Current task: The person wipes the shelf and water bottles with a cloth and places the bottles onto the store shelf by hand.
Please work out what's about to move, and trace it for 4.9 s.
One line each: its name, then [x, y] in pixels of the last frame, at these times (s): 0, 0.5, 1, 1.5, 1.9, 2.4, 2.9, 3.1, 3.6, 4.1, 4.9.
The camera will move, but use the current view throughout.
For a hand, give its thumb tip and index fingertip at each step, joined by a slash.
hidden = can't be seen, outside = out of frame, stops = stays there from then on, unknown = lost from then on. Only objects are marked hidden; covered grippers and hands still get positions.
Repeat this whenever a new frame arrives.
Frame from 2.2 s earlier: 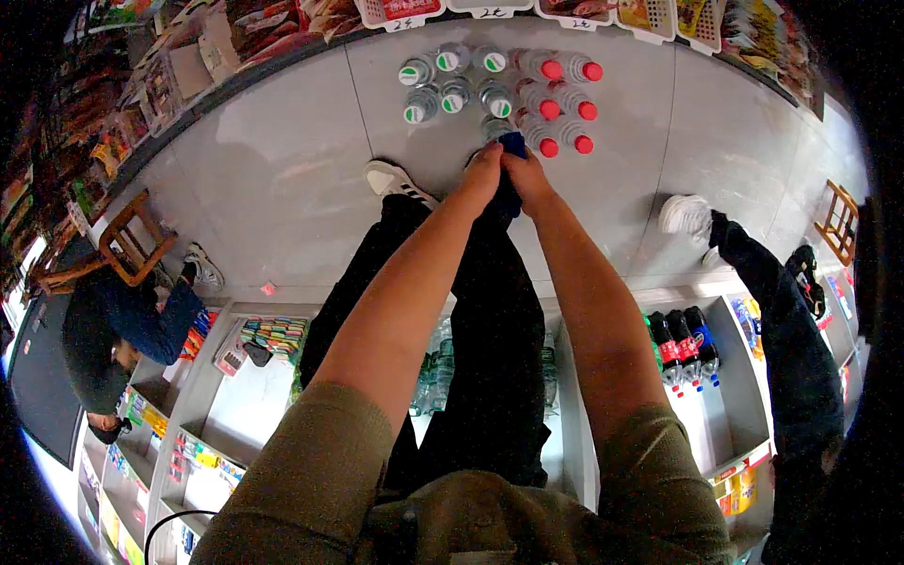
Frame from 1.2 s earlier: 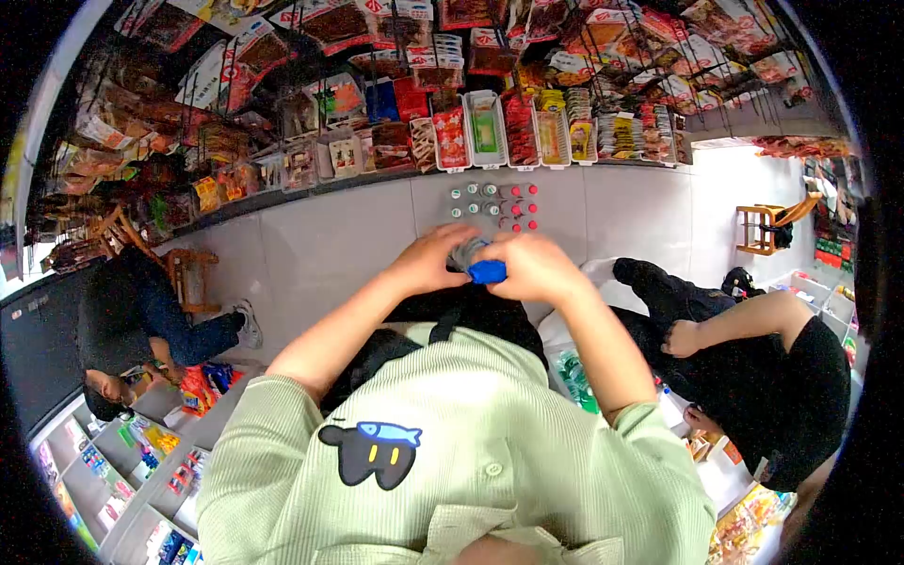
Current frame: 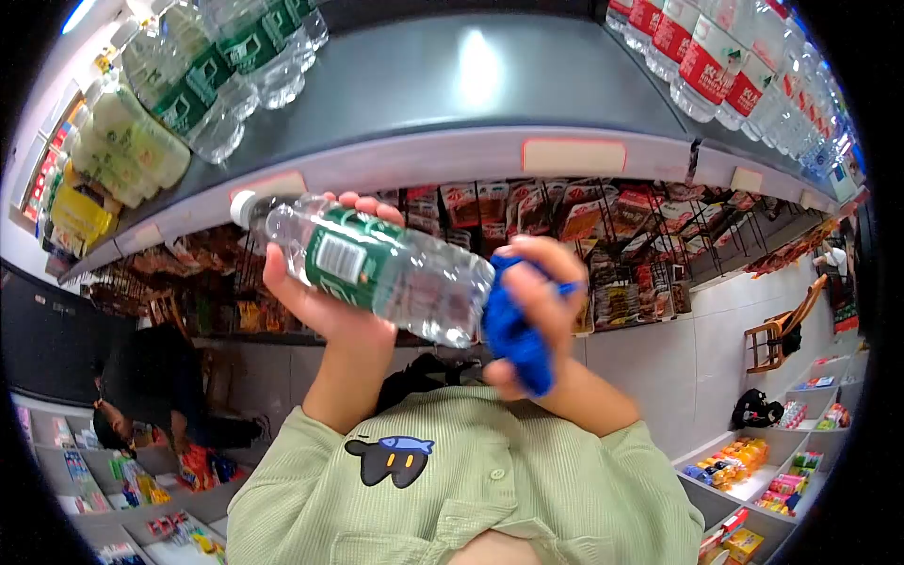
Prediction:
blue cloth: [517, 325] [481, 268] [360, 219] [429, 312] [421, 439] [493, 390] [533, 420] [510, 404] [537, 412] [516, 474] [475, 378]
green-label water bottle: [370, 268] [217, 198] [204, 249] [246, 313] [367, 339] [453, 420] [427, 388] [430, 379] [487, 371] [495, 387] [415, 352]
left hand: [261, 246]/[328, 194] [191, 333]/[152, 211] [212, 345]/[182, 277] [200, 401]/[180, 254] [275, 291]/[353, 275] [399, 351]/[464, 355] [377, 355]/[418, 330] [423, 367]/[432, 328] [472, 381]/[461, 321] [481, 400]/[495, 333] [450, 388]/[405, 330]
right hand: [478, 374]/[511, 265] [424, 346]/[431, 205] [375, 202]/[323, 232] [367, 395]/[401, 221] [380, 446]/[367, 435] [456, 402]/[468, 364] [481, 438]/[501, 375] [474, 426]/[496, 369] [518, 427]/[501, 376] [552, 409]/[482, 403] [438, 406]/[449, 343]

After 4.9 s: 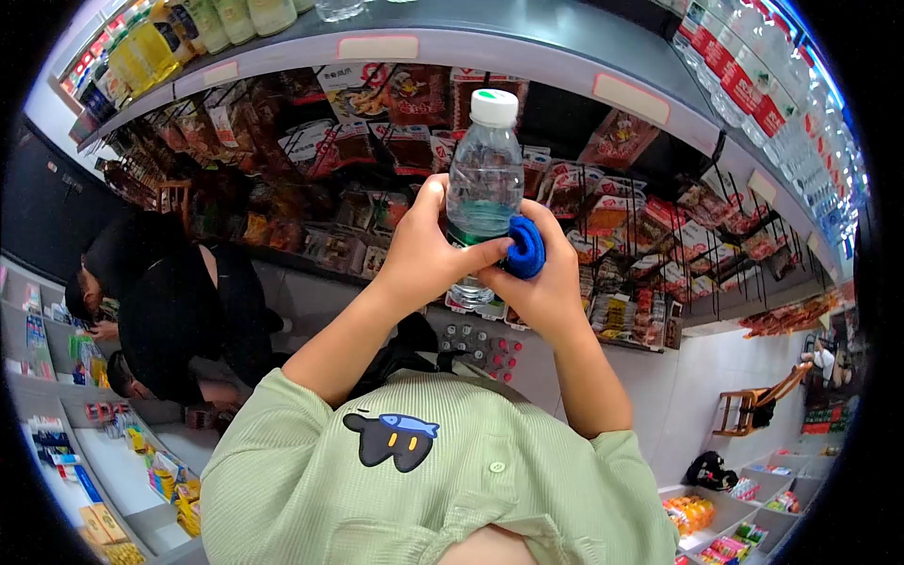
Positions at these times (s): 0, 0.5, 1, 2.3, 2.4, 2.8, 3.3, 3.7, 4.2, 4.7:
blue cloth: [524, 247] [537, 130] outside outside outside outside outside outside [702, 89] [677, 92]
green-label water bottle: [482, 198] [469, 50] outside outside outside outside outside stops
left hand: [504, 241]/[474, 183] [456, 129]/[424, 36] outside outside outside outside outside [349, 78]/[354, 65] [385, 255]/[386, 252] [354, 303]/[350, 307]
right hand: [480, 267]/[508, 208] [464, 134]/[506, 61] outside outside outside outside outside outside [654, 54]/[660, 44] [684, 94]/[684, 87]

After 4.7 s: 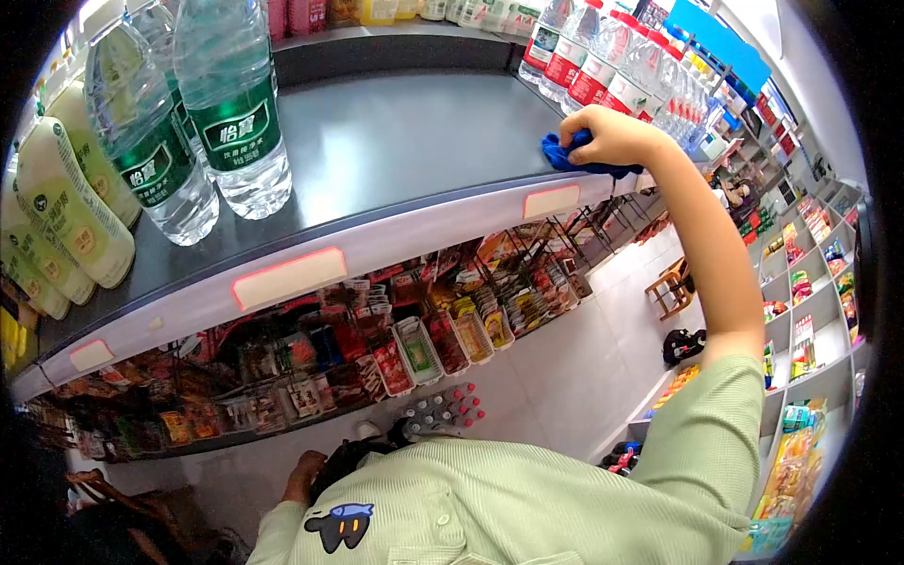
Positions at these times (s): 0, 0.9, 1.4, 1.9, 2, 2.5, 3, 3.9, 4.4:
blue cloth: [572, 154] [579, 134] [634, 132] [627, 330] [604, 360] [575, 406] [507, 397] [478, 446] [474, 516]
left hand: [329, 453]/[327, 457] [330, 460]/[328, 461] [336, 455]/[334, 452] [410, 386]/[408, 372] [471, 385]/[469, 361] [572, 396]/[564, 389] [489, 398]/[483, 391] [458, 445]/[454, 434] [488, 521]/[456, 506]
right hand: [582, 156]/[575, 143] [588, 138]/[568, 129] [649, 146]/[643, 135] [607, 349]/[615, 312] [597, 367]/[596, 337] [590, 371]/[561, 387] [525, 403]/[503, 389] [501, 422]/[473, 424] [485, 505]/[464, 496]

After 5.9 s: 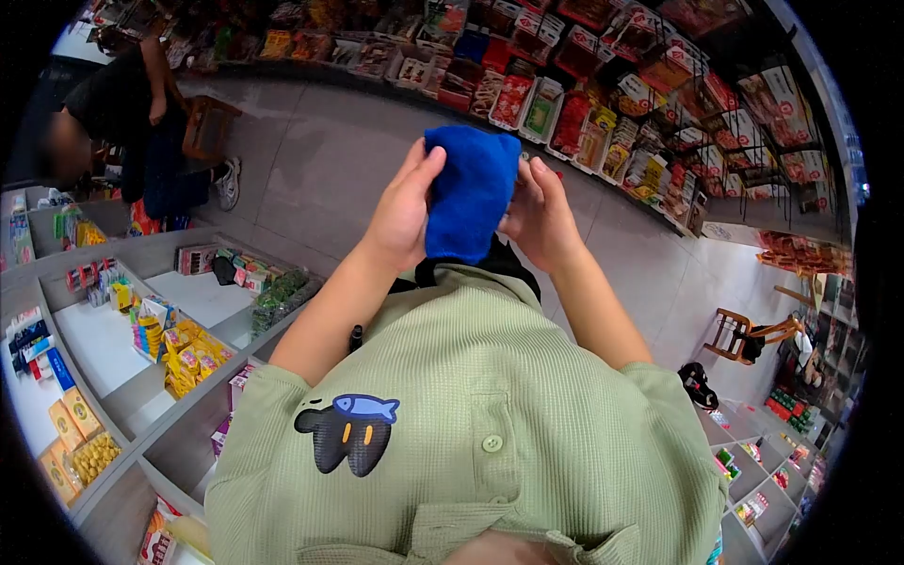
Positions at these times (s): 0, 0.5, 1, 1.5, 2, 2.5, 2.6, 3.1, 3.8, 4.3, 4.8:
blue cloth: [468, 191] [486, 204] [481, 218] [488, 228] [489, 205] [447, 195] [447, 192] [472, 211] [484, 223] stops
left hand: [444, 145]/[466, 136] [464, 183]/[450, 145] [482, 187]/[480, 172] [492, 209]/[472, 158] [506, 225]/[476, 171] [440, 176]/[440, 159] [439, 170]/[440, 154] [453, 180]/[445, 155] [475, 206]/[486, 195] [484, 207]/[493, 178] [461, 185]/[480, 183]
right hand: [530, 151]/[482, 154] [530, 172]/[496, 164] [527, 176]/[482, 172] [553, 170]/[474, 169] [551, 169]/[493, 151] [506, 171]/[489, 159] [488, 182]/[466, 167] [484, 188]/[470, 191] [488, 201]/[478, 203] [491, 204]/[479, 205] [495, 205]/[481, 203]

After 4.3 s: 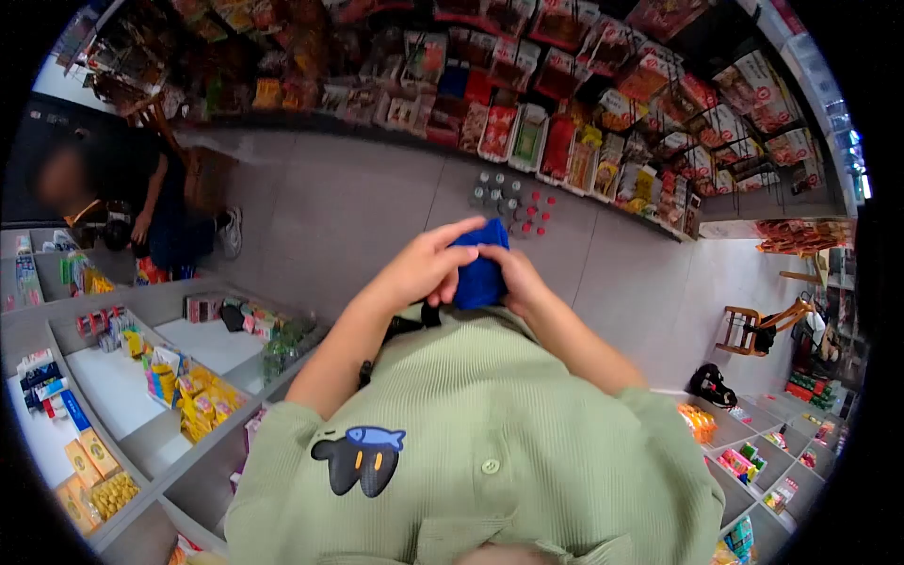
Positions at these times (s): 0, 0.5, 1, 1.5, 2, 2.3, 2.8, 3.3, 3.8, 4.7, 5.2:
blue cloth: [480, 266] [481, 265] [494, 278] [540, 282] [608, 269] [624, 280] [622, 265] [585, 253] [517, 232] [476, 213] [488, 227]
green-label water bottle: [479, 194] [479, 194] [479, 194] [479, 194] [479, 194] [479, 194] [479, 194] [479, 194] [479, 194] [476, 191] [481, 221]
left hand: [471, 250]/[479, 220] [447, 233]/[464, 229] [455, 219]/[461, 218] [525, 202]/[531, 209] [601, 252]/[589, 250] [624, 265]/[615, 266] [584, 238]/[578, 241] [497, 236]/[492, 237] [478, 208]/[474, 205] [476, 192]/[476, 194] [472, 239]/[471, 238]
right hand: [482, 243]/[471, 245] [485, 244]/[473, 243] [501, 259]/[489, 262] [548, 267]/[537, 264] [624, 254]/[608, 245] [636, 258]/[616, 252] [633, 255]/[611, 233] [590, 241]/[577, 236] [516, 218]/[508, 214] [472, 194]/[467, 197] [482, 226]/[481, 227]

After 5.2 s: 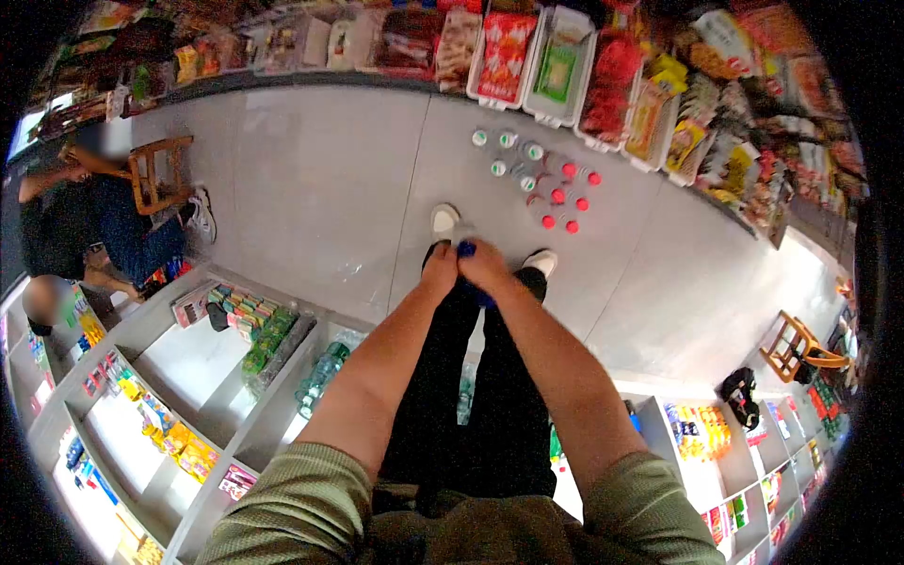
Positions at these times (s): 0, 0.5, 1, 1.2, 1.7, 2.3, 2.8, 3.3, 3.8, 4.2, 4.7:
blue cloth: [469, 254] [475, 406] hidden hidden hidden hidden hidden hidden hidden hidden hidden
green-label water bottle: [463, 234] [468, 367] outside outside hidden hidden hidden hidden hidden hidden hidden
left hand: [450, 262]/[451, 255] [471, 396]/[474, 332] outside unknown
right hand: [457, 258]/[460, 250] [472, 429]/[473, 400] unknown

